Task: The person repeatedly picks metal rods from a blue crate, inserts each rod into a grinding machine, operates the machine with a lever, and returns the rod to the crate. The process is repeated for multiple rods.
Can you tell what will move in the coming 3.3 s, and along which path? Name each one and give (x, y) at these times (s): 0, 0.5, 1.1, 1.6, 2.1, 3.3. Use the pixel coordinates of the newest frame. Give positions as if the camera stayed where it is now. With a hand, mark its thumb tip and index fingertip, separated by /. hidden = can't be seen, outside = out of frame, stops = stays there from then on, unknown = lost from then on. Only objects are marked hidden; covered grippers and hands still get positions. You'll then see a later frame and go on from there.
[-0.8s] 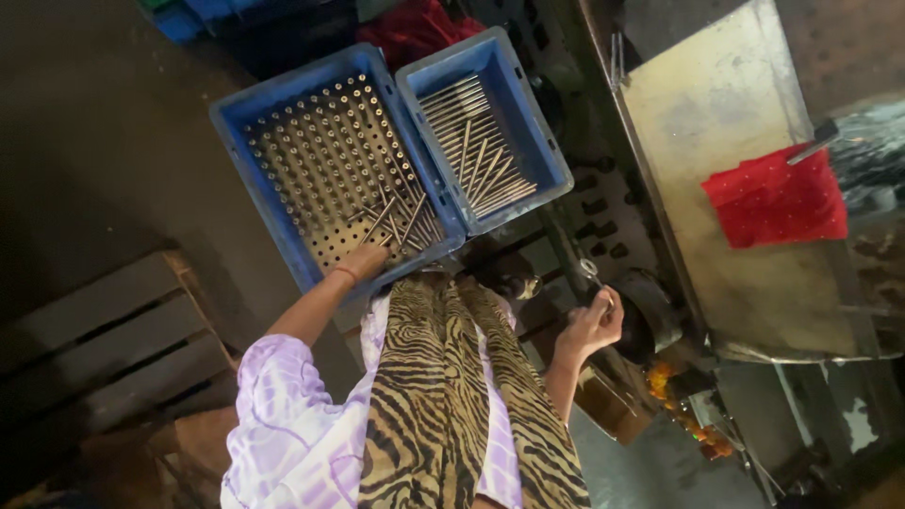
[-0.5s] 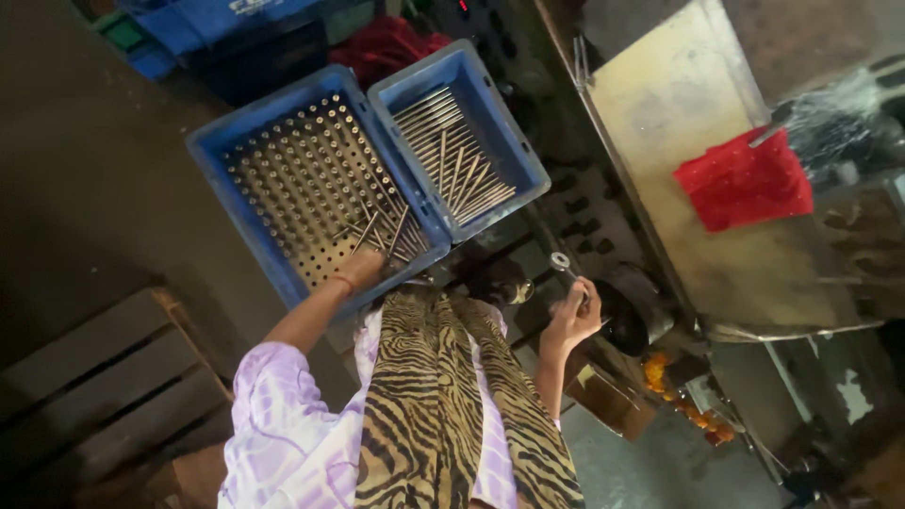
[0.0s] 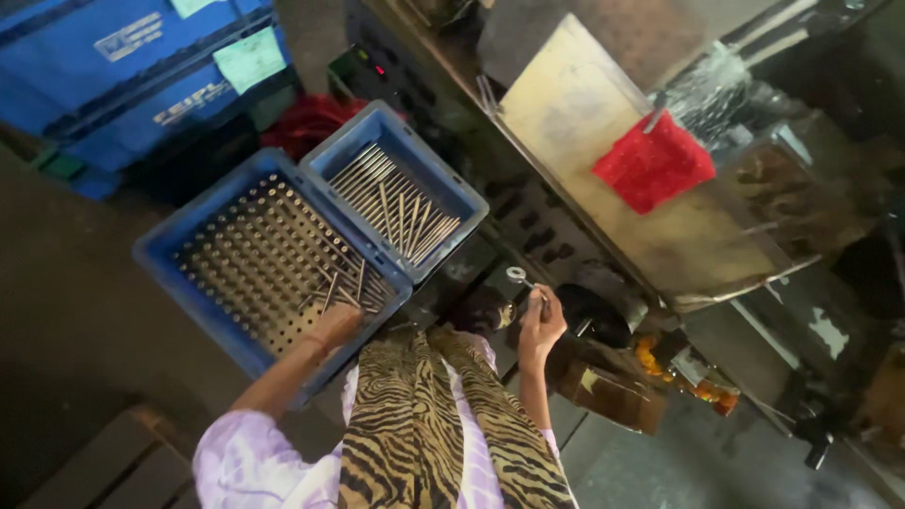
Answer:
metal ring tool with handle: (525, 281) (511, 269) (532, 266) (518, 268) (526, 268) (536, 291)
metal rod: hidden (420, 277) (506, 268) (497, 267) (490, 280) (511, 291)
left hand: (370, 318)/(364, 319) (423, 238)/(437, 236) (528, 267)/(530, 250) (522, 272)/(525, 247) (533, 264)/(528, 260) (547, 298)/(539, 292)
right hand: (535, 293)/(536, 288) (529, 283)/(526, 275) (553, 285)/(547, 277) (541, 285)/(528, 290) (541, 285)/(548, 285) (535, 310)/(548, 308)

